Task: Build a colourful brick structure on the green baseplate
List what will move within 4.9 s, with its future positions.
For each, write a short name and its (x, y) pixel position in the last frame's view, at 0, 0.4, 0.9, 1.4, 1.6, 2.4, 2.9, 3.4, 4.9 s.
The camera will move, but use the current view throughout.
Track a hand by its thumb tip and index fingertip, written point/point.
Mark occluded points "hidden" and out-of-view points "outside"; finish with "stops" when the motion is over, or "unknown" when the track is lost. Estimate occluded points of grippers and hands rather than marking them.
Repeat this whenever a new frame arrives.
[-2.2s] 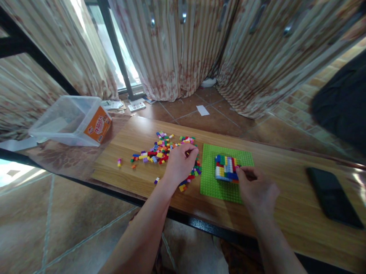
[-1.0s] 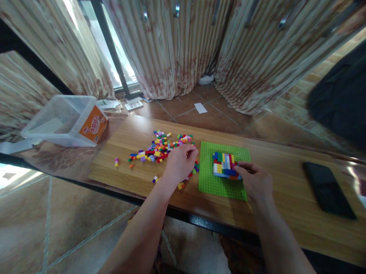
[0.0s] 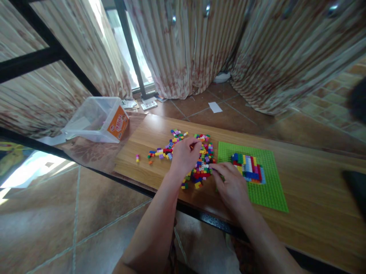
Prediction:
green baseplate with brick structure: (250, 174) (250, 174) (250, 174) (250, 174) (250, 174) (247, 172) (245, 171) (243, 172) (242, 172)
small white brick: hidden (206, 163) (243, 161) (256, 170) (254, 169) (252, 168) (251, 168) (249, 169) (246, 170)
left hand: (199, 143)/(203, 147) (198, 144)/(202, 148) (202, 145)/(205, 151) (210, 148)/(212, 153) (211, 149)/(213, 153) (211, 149)/(212, 153) (210, 149)/(213, 154) (218, 156)/(221, 161) (242, 177)/(246, 175)
right hand: (213, 171)/(207, 167) (208, 167)/(203, 165) (243, 164)/(239, 163) (257, 172)/(253, 170) (257, 171)/(251, 169) (255, 169)/(250, 168) (254, 169)/(249, 168) (251, 170)/(248, 169) (250, 171)/(246, 170)

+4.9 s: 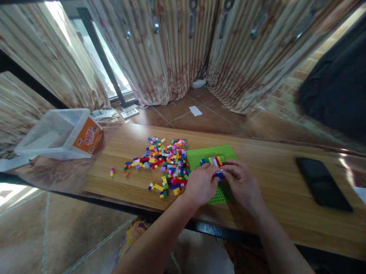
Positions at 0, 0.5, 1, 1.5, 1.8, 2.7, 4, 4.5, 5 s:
green baseplate with brick structure: (214, 174) (214, 174) (213, 173) (214, 173) (214, 172) (214, 172) (214, 172) (228, 170) (227, 171)
left hand: (217, 177)/(220, 175) (218, 176)/(221, 173) (220, 170)/(221, 173) (220, 170)/(221, 174) (219, 171)/(221, 172) (219, 171)/(221, 174) (212, 166)/(214, 167) (212, 170)/(216, 156) (194, 155)/(194, 145)
right hand: (223, 170)/(220, 170) (225, 171)/(221, 170) (225, 170)/(220, 169) (225, 171)/(220, 169) (225, 171)/(220, 169) (227, 168)/(223, 167) (227, 168)/(223, 166) (237, 168)/(234, 164) (240, 163)/(237, 159)

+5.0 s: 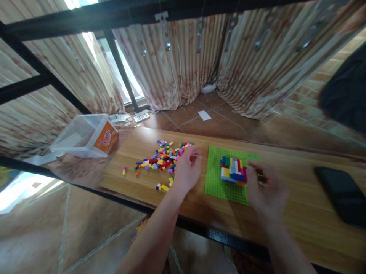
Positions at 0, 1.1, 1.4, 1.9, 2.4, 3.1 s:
small purple brick: hidden hidden (186, 165) (221, 163) (233, 168) (235, 167)
left hand: (200, 158)/(201, 149) (178, 152)/(178, 148) (180, 153)/(181, 149) (205, 170)/(210, 167) (226, 182)/(228, 169) (227, 184)/(229, 170)
right hand: (248, 169)/(245, 164) (188, 170)/(186, 162) (187, 167)/(185, 164) (220, 165)/(218, 161) (232, 168)/(230, 164) (236, 169)/(233, 164)

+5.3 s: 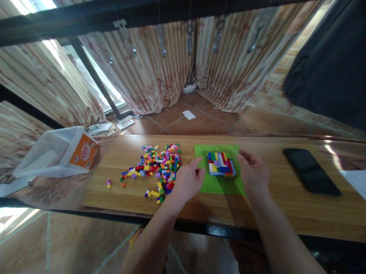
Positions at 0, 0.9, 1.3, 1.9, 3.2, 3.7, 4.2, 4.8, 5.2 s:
long red brick: (170, 186) (170, 186) (173, 187) (188, 171) (185, 179) stops
yellow brick: (154, 194) hidden hidden hidden (155, 196) (166, 181) (177, 166) (204, 165) (215, 168)
left hand: (203, 170)/(202, 160) (166, 153)/(166, 149) (166, 155)/(167, 151) (176, 160)/(179, 159) (154, 154)/(156, 150) (152, 154)/(154, 150) (169, 161)/(172, 155) (205, 174)/(207, 164) (217, 174)/(217, 163)

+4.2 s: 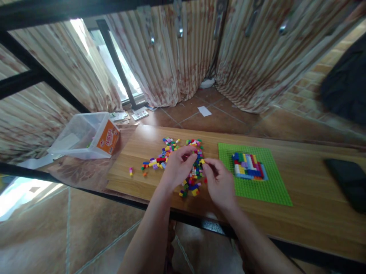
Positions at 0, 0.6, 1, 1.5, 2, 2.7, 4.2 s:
yellow brick: (202, 161) (234, 164) (244, 169) (245, 167) (247, 170) (246, 169) hidden
left hand: (196, 155)/(199, 150) (233, 174)/(236, 163) (245, 176)/(246, 164) (245, 175)/(245, 160) (247, 175)/(250, 165) (247, 174)/(248, 168) (245, 171)/(247, 157)
right hand: (204, 165)/(202, 163) (237, 165)/(236, 166) (279, 160)/(277, 162) (274, 161)/(273, 162) (270, 162)/(268, 160) (272, 162)/(270, 160) (247, 164)/(258, 157)

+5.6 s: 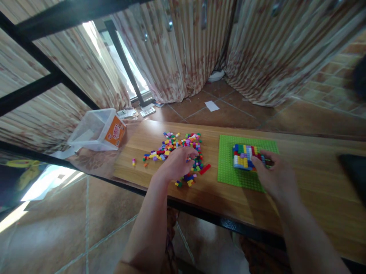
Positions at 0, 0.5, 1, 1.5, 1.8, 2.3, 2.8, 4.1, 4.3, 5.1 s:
light blue brick: hidden hidden hidden (164, 158) (170, 157) (181, 153) (235, 159) (241, 158) (242, 158) (243, 161)
left hand: (192, 162)/(199, 160) (174, 139)/(176, 137) (160, 154)/(166, 152) (157, 161)/(162, 156) (164, 160)/(164, 158) (183, 158)/(185, 154) (233, 163)/(235, 158) (240, 162)/(242, 160) (240, 162)/(242, 161) (208, 147)/(211, 141)
right hand: (252, 157)/(257, 153) (209, 172)/(208, 167) (179, 175)/(180, 170) (187, 167)/(187, 164) (187, 166)/(186, 164) (198, 161)/(196, 160) (277, 149)/(276, 146) (243, 156)/(259, 148) (244, 156)/(260, 149) (275, 151)/(272, 150)

